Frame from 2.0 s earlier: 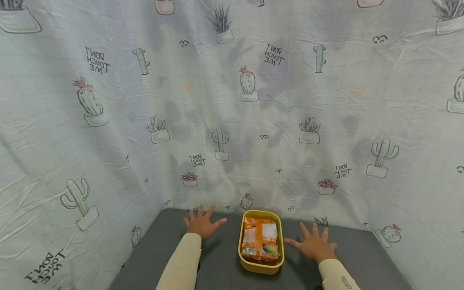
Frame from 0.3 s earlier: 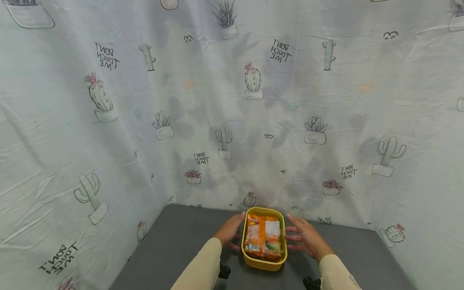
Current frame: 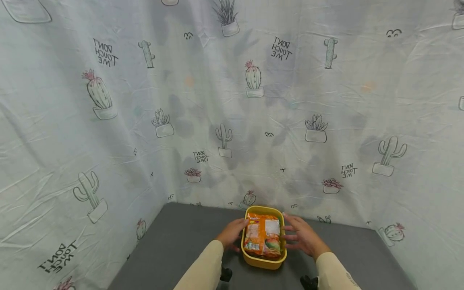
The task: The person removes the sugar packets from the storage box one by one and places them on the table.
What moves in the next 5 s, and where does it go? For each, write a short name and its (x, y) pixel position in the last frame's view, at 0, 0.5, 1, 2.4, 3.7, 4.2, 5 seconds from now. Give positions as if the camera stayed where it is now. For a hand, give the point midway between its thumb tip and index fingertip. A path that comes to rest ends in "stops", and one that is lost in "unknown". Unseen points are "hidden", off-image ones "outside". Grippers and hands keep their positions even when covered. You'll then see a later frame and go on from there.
orange sugar packet: (263, 235) (263, 235) (263, 237) (262, 239) (264, 241) (269, 236) (274, 226)
left hand: (245, 222) (244, 233) (244, 232) (244, 234) stops
right hand: (284, 217) (278, 218) (274, 216) (271, 231) (275, 233) (280, 226) (287, 219)

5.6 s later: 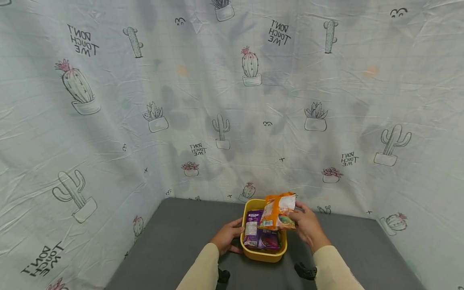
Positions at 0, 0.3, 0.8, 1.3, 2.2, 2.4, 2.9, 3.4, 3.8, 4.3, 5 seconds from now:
orange sugar packet: (278, 212) (284, 213) (296, 214) (306, 217) (311, 227) (310, 229) (310, 231) (311, 234) (312, 236) stops
right hand: (290, 207) (295, 209) (306, 210) (317, 213) (321, 222) (320, 225) (321, 228) (323, 235) (326, 240) (333, 235) (324, 225)

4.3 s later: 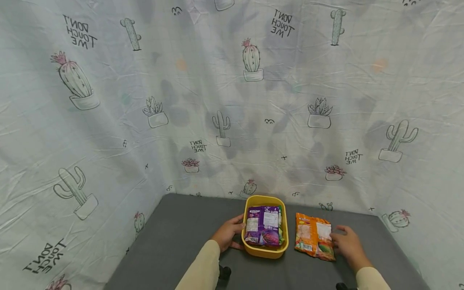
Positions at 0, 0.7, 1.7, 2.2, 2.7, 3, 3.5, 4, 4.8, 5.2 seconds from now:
right hand: (334, 233) (326, 223) (301, 218) (292, 216) (286, 215) (283, 214) (275, 215) stops

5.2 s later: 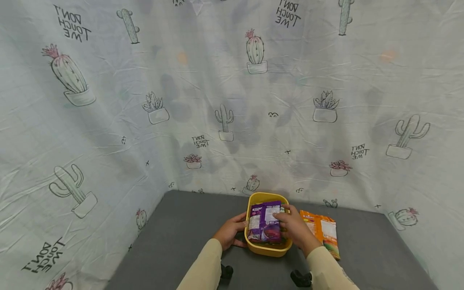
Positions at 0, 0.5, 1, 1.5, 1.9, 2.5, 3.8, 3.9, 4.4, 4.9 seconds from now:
purple sugar packet: (265, 222) (264, 221) (263, 219) (264, 219) (263, 219) (266, 216) (281, 210) (283, 210) (290, 209) (298, 209)
right hand: (277, 209) (272, 214) (271, 217) (271, 217) (272, 217) (274, 215) (291, 209) (293, 210) (301, 209) (310, 210)

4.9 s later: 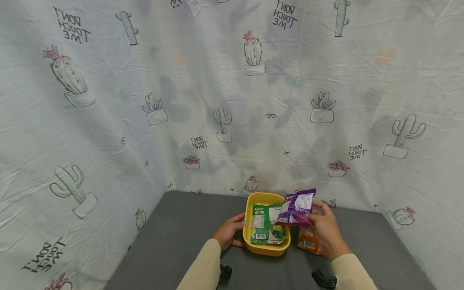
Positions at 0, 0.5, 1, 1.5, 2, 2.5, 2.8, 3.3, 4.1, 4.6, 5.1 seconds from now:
purple sugar packet: (297, 209) (302, 210) (309, 211) (314, 215) (316, 221) (316, 228) stops
right hand: (308, 210) (313, 211) (321, 212) (325, 216) (328, 223) (331, 232) (332, 235) (336, 237) (346, 229) (336, 217) (318, 213)

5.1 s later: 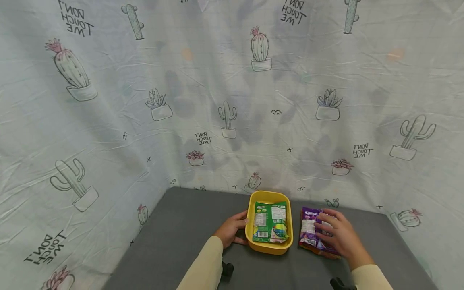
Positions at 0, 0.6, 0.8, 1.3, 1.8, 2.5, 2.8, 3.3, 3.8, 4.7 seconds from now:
right hand: (322, 212) (300, 208) (293, 208) (284, 208) (279, 209) (273, 211) (272, 211) (271, 214) stops

